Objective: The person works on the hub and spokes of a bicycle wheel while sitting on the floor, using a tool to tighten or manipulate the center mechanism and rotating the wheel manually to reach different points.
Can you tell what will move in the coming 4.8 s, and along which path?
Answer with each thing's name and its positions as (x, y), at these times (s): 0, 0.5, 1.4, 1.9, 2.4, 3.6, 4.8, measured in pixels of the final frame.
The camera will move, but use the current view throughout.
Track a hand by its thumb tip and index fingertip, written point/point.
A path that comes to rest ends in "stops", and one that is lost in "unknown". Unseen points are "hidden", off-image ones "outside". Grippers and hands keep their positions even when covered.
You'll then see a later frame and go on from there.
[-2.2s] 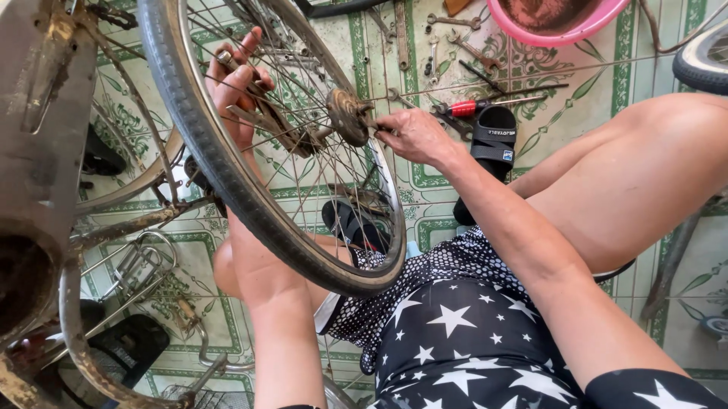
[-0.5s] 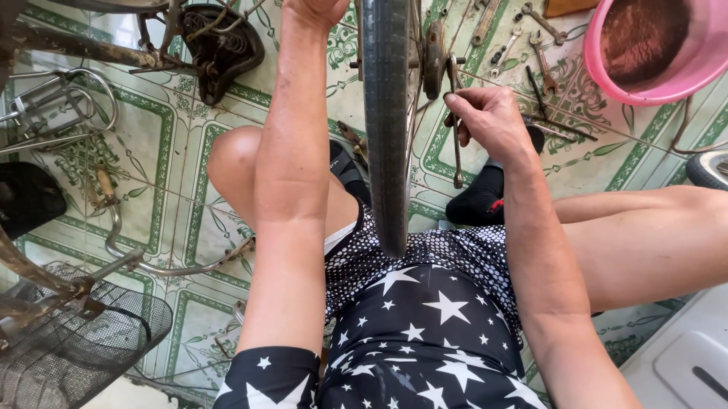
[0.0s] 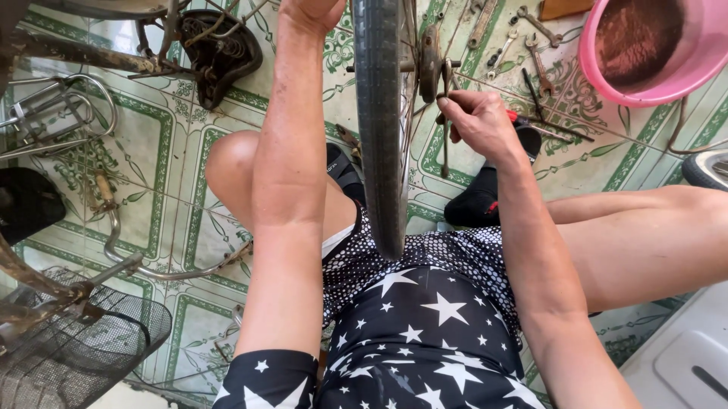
bicycle wheel: hidden hidden (341, 42) (341, 44) (341, 42) (351, 39) (361, 77)
metal wrench: (446, 118) (443, 117) (425, 125) (430, 132) (424, 133) (422, 103) (447, 121)
right hand: (442, 100)/(438, 107) (437, 102)/(432, 96) (419, 116)/(417, 106) (423, 109)/(417, 109) (419, 109)/(415, 109) (413, 105)/(409, 90) (440, 102)/(438, 109)

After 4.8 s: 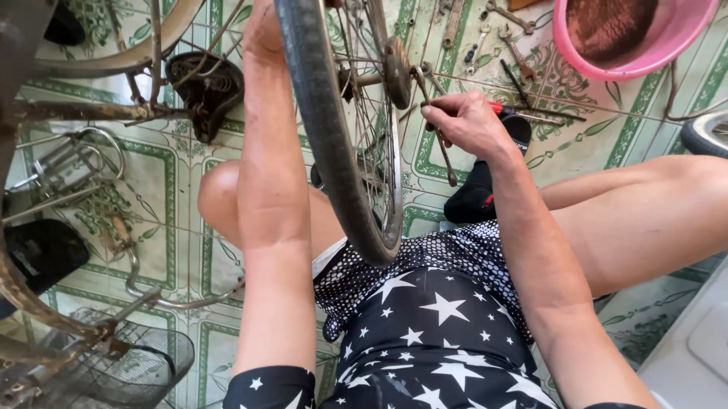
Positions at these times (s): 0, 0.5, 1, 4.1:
metal wrench: (436, 126) (433, 124) (424, 107) (421, 108)
right hand: (425, 109)/(425, 116) (421, 106)/(424, 117) (416, 99)/(413, 97) (412, 105)/(411, 104)

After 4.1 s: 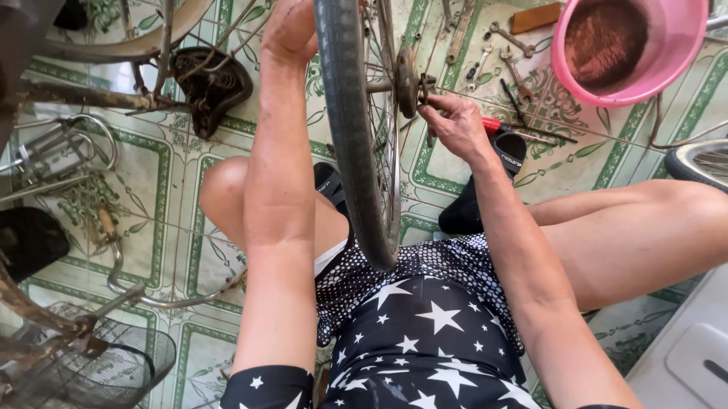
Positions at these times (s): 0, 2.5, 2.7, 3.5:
metal wrench: (429, 111) (435, 109) (433, 133) (427, 119)
right hand: (421, 108)/(419, 106) (431, 107)/(426, 99) (427, 120)/(423, 120) (417, 120)/(411, 110)

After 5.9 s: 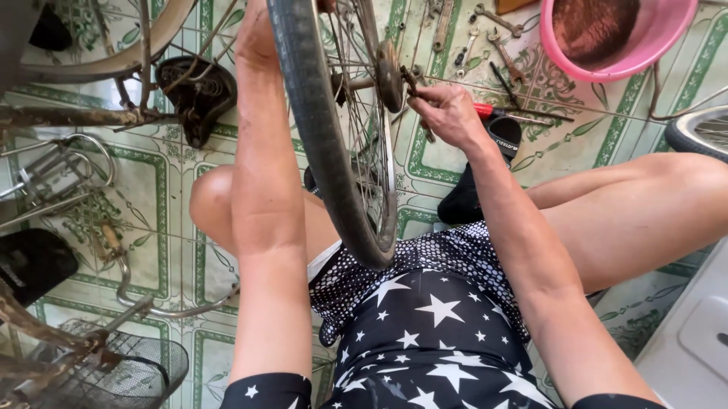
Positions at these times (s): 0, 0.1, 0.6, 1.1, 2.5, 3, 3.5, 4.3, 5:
bicycle wheel: (338, 97) (332, 97) (313, 73) (305, 60) stops
metal wrench: (420, 109) (426, 116) (411, 139) (396, 138) (396, 135) (396, 132) (400, 127) (393, 96) (404, 119)
right hand: (413, 102)/(412, 96) (416, 111)/(416, 102) (404, 133)/(403, 120) (392, 126)/(390, 114) (391, 117)/(383, 107) (390, 120)/(383, 110) (393, 119)/(386, 109) (389, 104)/(385, 93) (400, 120)/(394, 111)

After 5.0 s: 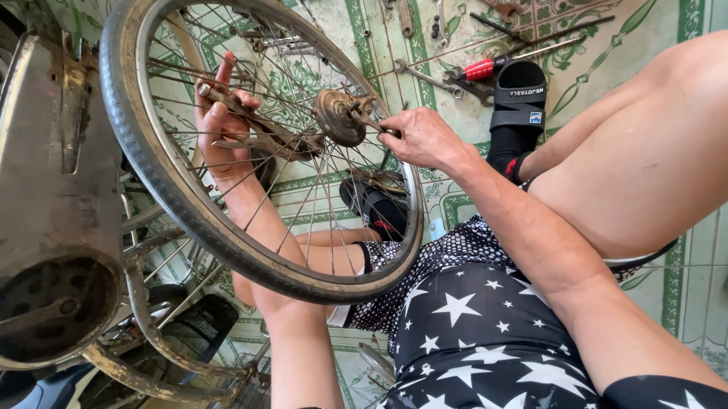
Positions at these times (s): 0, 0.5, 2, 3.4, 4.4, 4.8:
metal wrench: (390, 134) (390, 144) (380, 122) (390, 139) (385, 157) (383, 160)
right hand: (383, 138)/(380, 129) (377, 139)/(373, 129) (375, 128)/(370, 116) (381, 138)/(378, 128) (367, 139)/(371, 144) (363, 142)/(368, 149)

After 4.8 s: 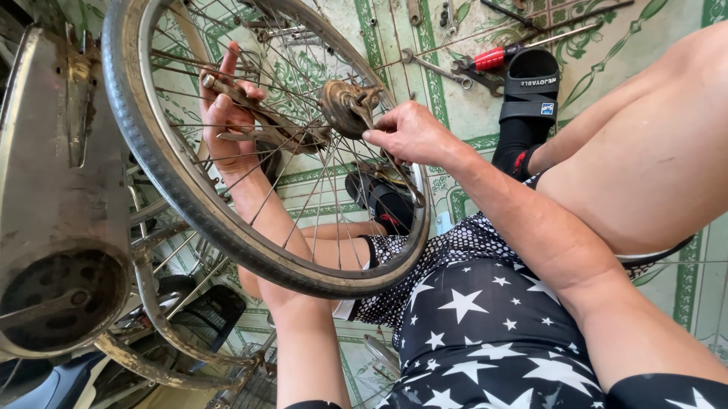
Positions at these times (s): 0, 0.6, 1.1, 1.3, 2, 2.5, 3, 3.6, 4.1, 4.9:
metal wrench: (388, 153) (388, 134) (387, 113) (393, 132) (399, 130) (396, 144) (394, 145) (395, 145) (395, 144) (398, 135)
right hand: (367, 135)/(372, 142) (374, 129)/(375, 128) (379, 121)/(376, 118) (382, 127)/(378, 121) (392, 133)/(390, 120) (380, 134)/(382, 128) (378, 135)/(378, 130) (377, 133)/(380, 130) (378, 133)/(381, 131) (384, 128)/(384, 123)

